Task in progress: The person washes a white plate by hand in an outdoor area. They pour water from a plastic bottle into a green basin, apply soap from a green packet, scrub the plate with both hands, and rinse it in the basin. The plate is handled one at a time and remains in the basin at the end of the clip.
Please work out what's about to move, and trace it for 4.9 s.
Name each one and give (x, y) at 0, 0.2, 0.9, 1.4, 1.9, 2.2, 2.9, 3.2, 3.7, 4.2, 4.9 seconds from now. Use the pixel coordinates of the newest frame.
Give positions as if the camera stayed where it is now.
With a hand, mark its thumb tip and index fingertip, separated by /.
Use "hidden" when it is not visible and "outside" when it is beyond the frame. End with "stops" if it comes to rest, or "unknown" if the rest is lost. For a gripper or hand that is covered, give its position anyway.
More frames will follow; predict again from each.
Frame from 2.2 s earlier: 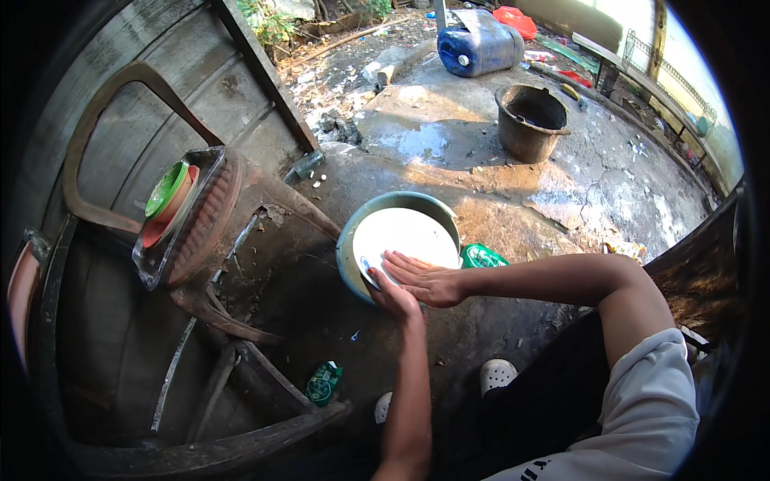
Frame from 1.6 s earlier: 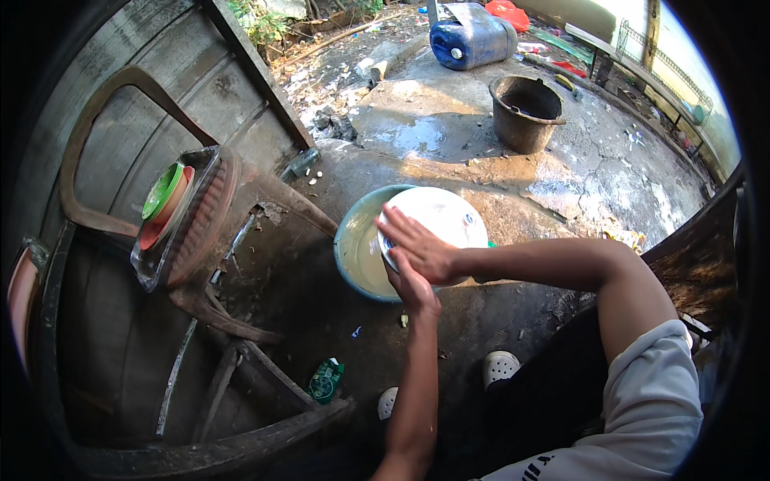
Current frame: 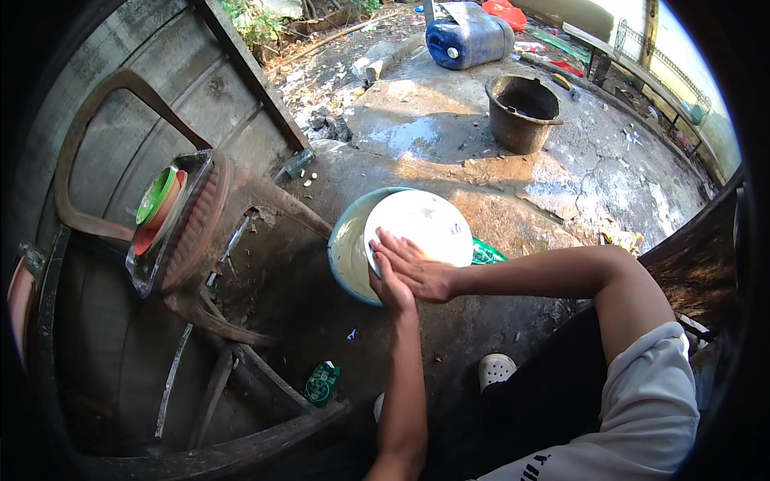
white plate with blue emblems: (419, 237) (393, 247) (389, 230) (399, 239) (411, 235) (412, 217) (384, 236) (389, 226) (373, 226) (385, 222) (369, 227)
left hand: (373, 254)/(370, 243) (364, 258)/(361, 248) (351, 252)/(349, 246) (437, 237)/(413, 207) (405, 236)/(382, 215) (435, 245)/(432, 227) (381, 237)/(388, 233) (362, 238)/(369, 229) (325, 240)/(335, 230) (342, 241)/(355, 223) (320, 251)/(339, 230)
right hand: (401, 273)/(384, 239) (410, 270)/(398, 234) (415, 217)/(411, 208) (423, 228)/(425, 223) (433, 219)/(431, 215) (438, 203)/(429, 195) (381, 239)/(387, 206) (382, 243)/(358, 214) (409, 193)/(400, 204) (409, 202)/(398, 202) (405, 209)/(394, 213)

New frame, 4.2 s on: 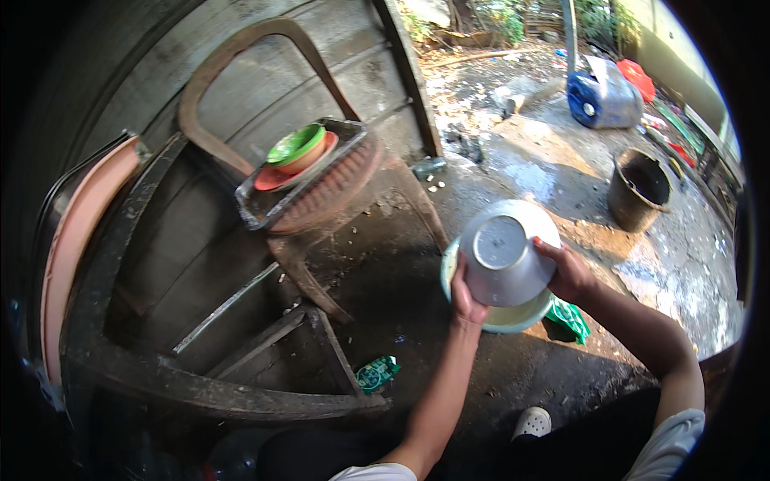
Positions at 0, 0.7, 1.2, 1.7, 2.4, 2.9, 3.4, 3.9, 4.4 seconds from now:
white plate with blue emblems: (508, 251) (494, 250) (496, 256) (505, 268) (499, 258) (508, 259) (523, 268) (516, 279) (524, 274)
left hand: (462, 254)/(478, 242) (440, 255)/(462, 243) (449, 248)/(461, 242) (473, 258)/(477, 252) (479, 258)/(484, 256) (497, 259)/(499, 264) (554, 296)/(535, 296) (543, 290)/(540, 251) (528, 289)/(522, 258)
right hand: (538, 241)/(526, 237) (535, 246)/(521, 246) (539, 232)/(528, 241) (497, 294)/(488, 256) (499, 264)/(495, 238) (533, 239)/(512, 252) (545, 274)/(535, 269) (539, 284)/(539, 271) (546, 271)/(543, 256)

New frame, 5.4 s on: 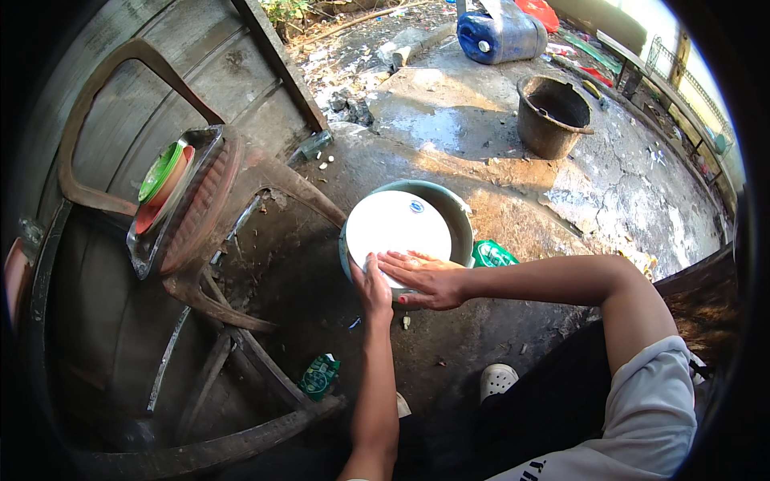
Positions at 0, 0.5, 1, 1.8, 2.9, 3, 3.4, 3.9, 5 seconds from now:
white plate with blue emblems: (398, 238) (413, 247) (418, 254) (406, 250) (396, 224) (408, 227) (418, 246) (414, 257) (407, 222)
left hand: (369, 254)/(358, 241) (389, 252)/(382, 239) (389, 247)/(375, 249) (394, 242)/(387, 243) (353, 227)/(358, 226) (375, 236)/(376, 235) (410, 252)/(378, 234) (389, 260)/(380, 254) (367, 240)/(362, 233)
right hand: (403, 295)/(384, 263) (432, 261)/(427, 235) (415, 278)/(397, 261) (426, 276)/(421, 268) (427, 220)/(427, 237) (434, 222)/(432, 226) (437, 231)/(433, 216) (429, 262)/(418, 252) (436, 214)/(434, 206)

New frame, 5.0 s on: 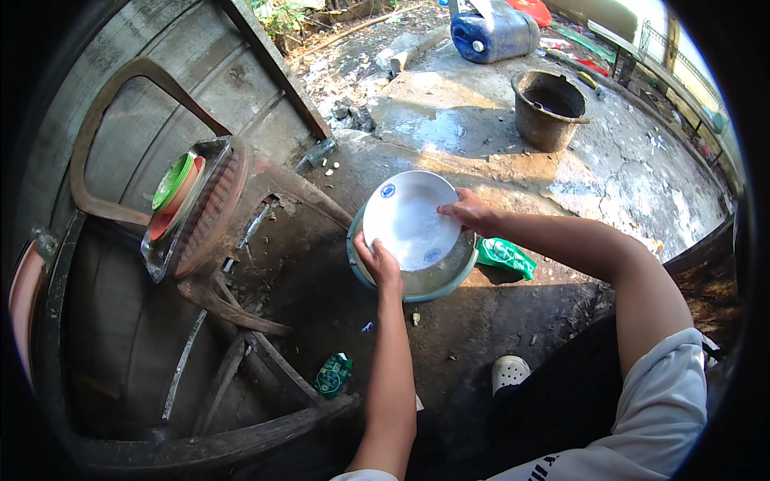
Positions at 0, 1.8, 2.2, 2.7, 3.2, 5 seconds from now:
white plate with blue emblems: (411, 220) (427, 237) (414, 218) (399, 218) (385, 239) (410, 229)
left hand: (373, 240)/(369, 233) (432, 248)/(430, 246) (389, 239)/(385, 230) (372, 225)/(364, 213) (357, 236)/(354, 229) (387, 241)/(401, 236)
right hand: (438, 210)/(436, 203) (442, 226)/(432, 209) (441, 201)/(439, 200) (437, 192)/(435, 165) (417, 308)/(404, 268) (423, 219)/(415, 194)

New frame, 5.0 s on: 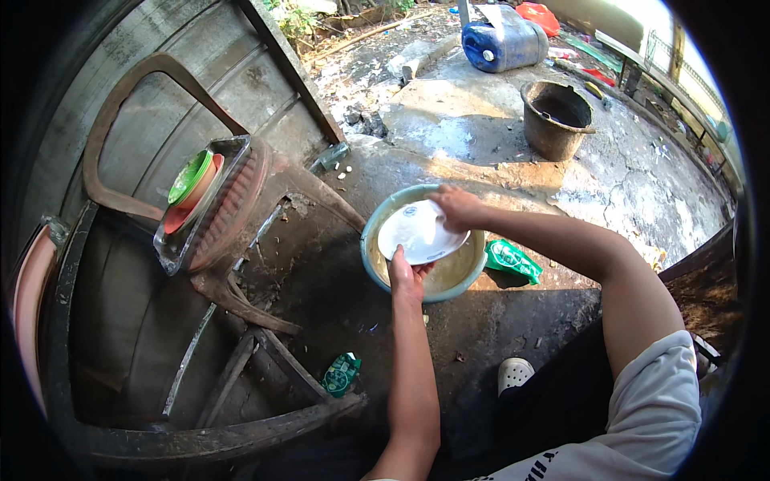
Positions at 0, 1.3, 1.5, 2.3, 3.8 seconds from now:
white plate with blue emblems: (422, 232) (431, 246) (434, 239) (434, 220) (426, 229)
left hand: (400, 243)/(412, 239) (434, 258)/(425, 257) (440, 237)/(419, 226) (461, 214)/(439, 190) (395, 233)/(393, 225)
right hand: (434, 223)/(427, 199) (450, 237)/(447, 231) (446, 226)/(445, 216) (456, 201)/(453, 178) (412, 241)/(407, 208)

